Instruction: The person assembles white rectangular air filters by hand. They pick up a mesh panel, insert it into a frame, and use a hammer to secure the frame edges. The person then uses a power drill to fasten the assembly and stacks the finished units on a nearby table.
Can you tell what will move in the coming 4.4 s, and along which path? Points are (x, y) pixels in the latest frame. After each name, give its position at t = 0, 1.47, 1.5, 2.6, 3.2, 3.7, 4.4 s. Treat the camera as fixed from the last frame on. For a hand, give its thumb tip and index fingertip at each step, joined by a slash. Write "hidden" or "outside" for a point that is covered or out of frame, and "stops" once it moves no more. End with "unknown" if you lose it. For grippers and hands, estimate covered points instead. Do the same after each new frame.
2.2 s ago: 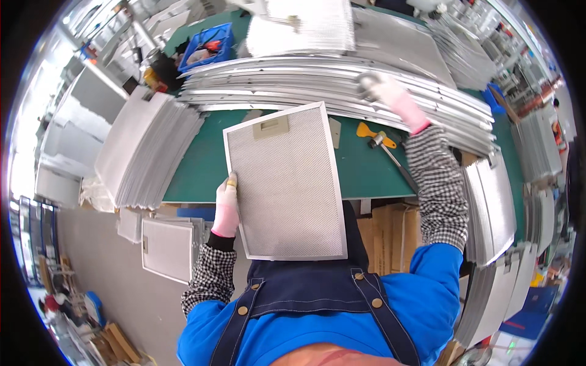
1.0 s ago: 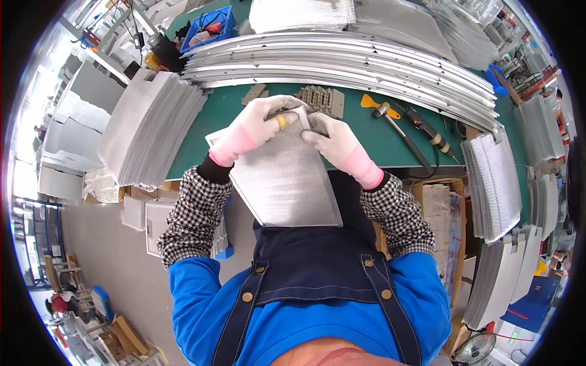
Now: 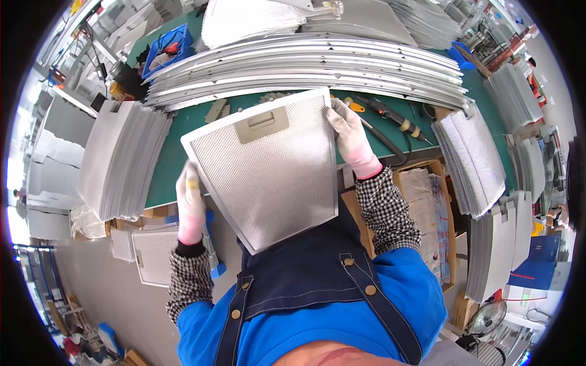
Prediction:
framed metal mesh filter with latch: (270, 169) (266, 124) (271, 127) (187, 172) (156, 162) (221, 233) (236, 235)
left hand: (189, 166)/(203, 162) (215, 150)/(230, 145) (220, 147)/(235, 144) (163, 244)/(169, 227) (148, 257)/(142, 242) (142, 266)/(145, 249) (154, 258)/(156, 239)
right hand: (327, 110)/(317, 104) (309, 122)/(310, 111) (317, 126)/(317, 115) (234, 141)/(233, 122) (222, 166)/(213, 150) (160, 242)/(142, 236) (168, 232)/(167, 216)

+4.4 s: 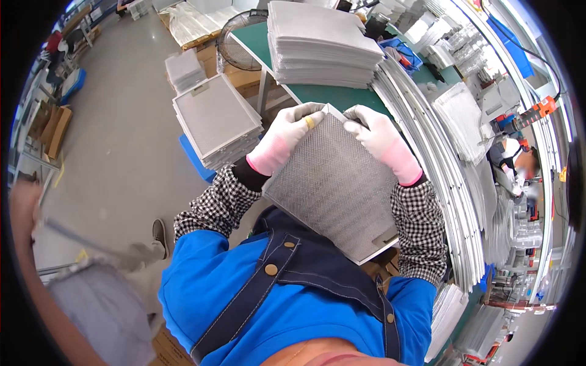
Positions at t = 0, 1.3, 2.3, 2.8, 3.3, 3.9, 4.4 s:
framed metal mesh filter with latch: (337, 183) (280, 176) (290, 183) (296, 167) (224, 67) outside outside
left hand: (321, 113)/(326, 110) (241, 98)/(248, 94) (257, 98)/(265, 93) (278, 146)/(276, 168) (322, 184)/(324, 181) (354, 225)/(349, 219) (351, 221)/(347, 226)
right hand: (345, 124)/(347, 117) (367, 142)/(365, 142) (399, 137)/(390, 130) (425, 133)/(412, 126) (388, 41)/(379, 35) (324, 170)/(318, 167) (432, 198)/(433, 195)

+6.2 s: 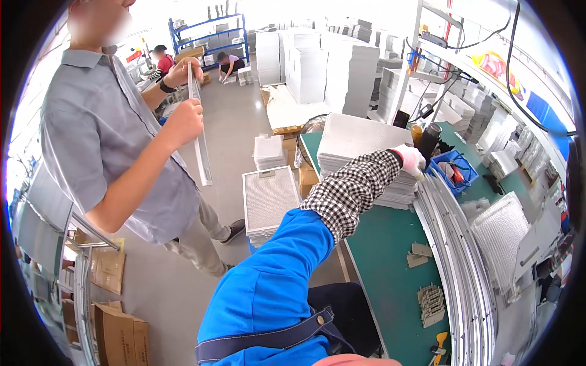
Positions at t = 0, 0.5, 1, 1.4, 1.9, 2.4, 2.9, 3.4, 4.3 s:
notched metal mesh sheet: (362, 137) (363, 137) (348, 133) (350, 69) (391, 274) (393, 312) (377, 304) (373, 306) (393, 315)
notched metal mesh sheet: hidden hidden hidden hidden outside (390, 321) (375, 321) hidden hidden
left hand: (420, 178)/(422, 164) (420, 176)/(420, 162) (434, 146)/(433, 124) (407, 47)/(395, 27) (396, 153)/(429, 163) (425, 241)/(437, 260) (426, 248)/(437, 263) (421, 252)/(439, 269) (419, 251)/(431, 269)

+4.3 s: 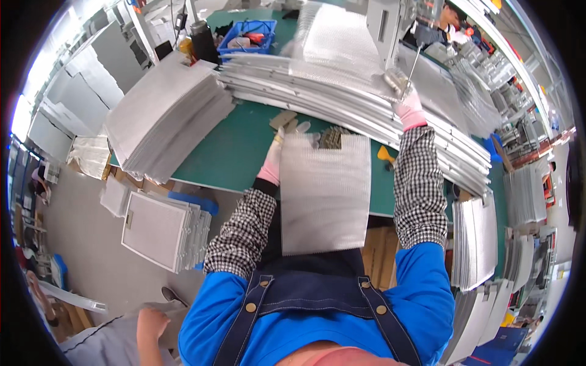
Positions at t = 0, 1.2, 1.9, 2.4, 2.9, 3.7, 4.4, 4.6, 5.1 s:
notched metal mesh sheet: hidden hidden hidden (447, 139) (328, 197) (324, 213) hidden hidden hidden
notched metal mesh sheet: hidden hidden hidden hidden (477, 235) (477, 235) (484, 229) (526, 239) (340, 197)
left hand: (280, 126)/(308, 125) (275, 130)/(300, 130) (277, 129)/(305, 125) (279, 128)/(313, 127) (264, 128)/(294, 129) (266, 130)/(291, 127) (264, 125)/(287, 126) (267, 126)/(295, 122) (265, 124)/(296, 122)
right hand: (385, 76)/(385, 71) (422, 157)/(422, 153) (488, 105)/(490, 96) (471, 191)/(473, 184) (376, 218)/(377, 201) (375, 229)/(374, 216) (496, 235)/(495, 239) (533, 251)/(537, 248) (385, 195)/(386, 183)

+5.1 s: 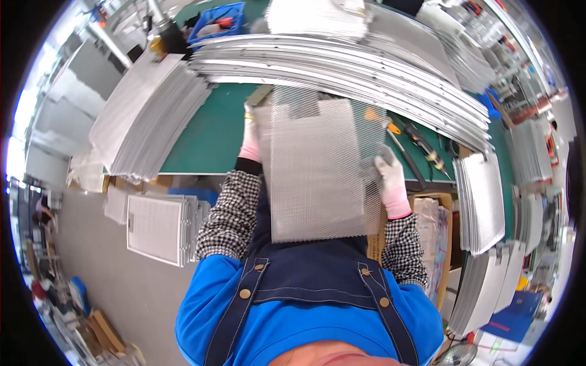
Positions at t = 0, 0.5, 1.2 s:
notched metal mesh sheet: (313, 172) (313, 170) (301, 137)
notched metal mesh sheet: (330, 165) (320, 171) (298, 142)
left hand: (244, 100)/(277, 94) (242, 101)/(282, 95) (218, 77)/(246, 64)
right hand: (379, 159)/(379, 145) (360, 155)/(358, 145) (351, 168)/(349, 157)

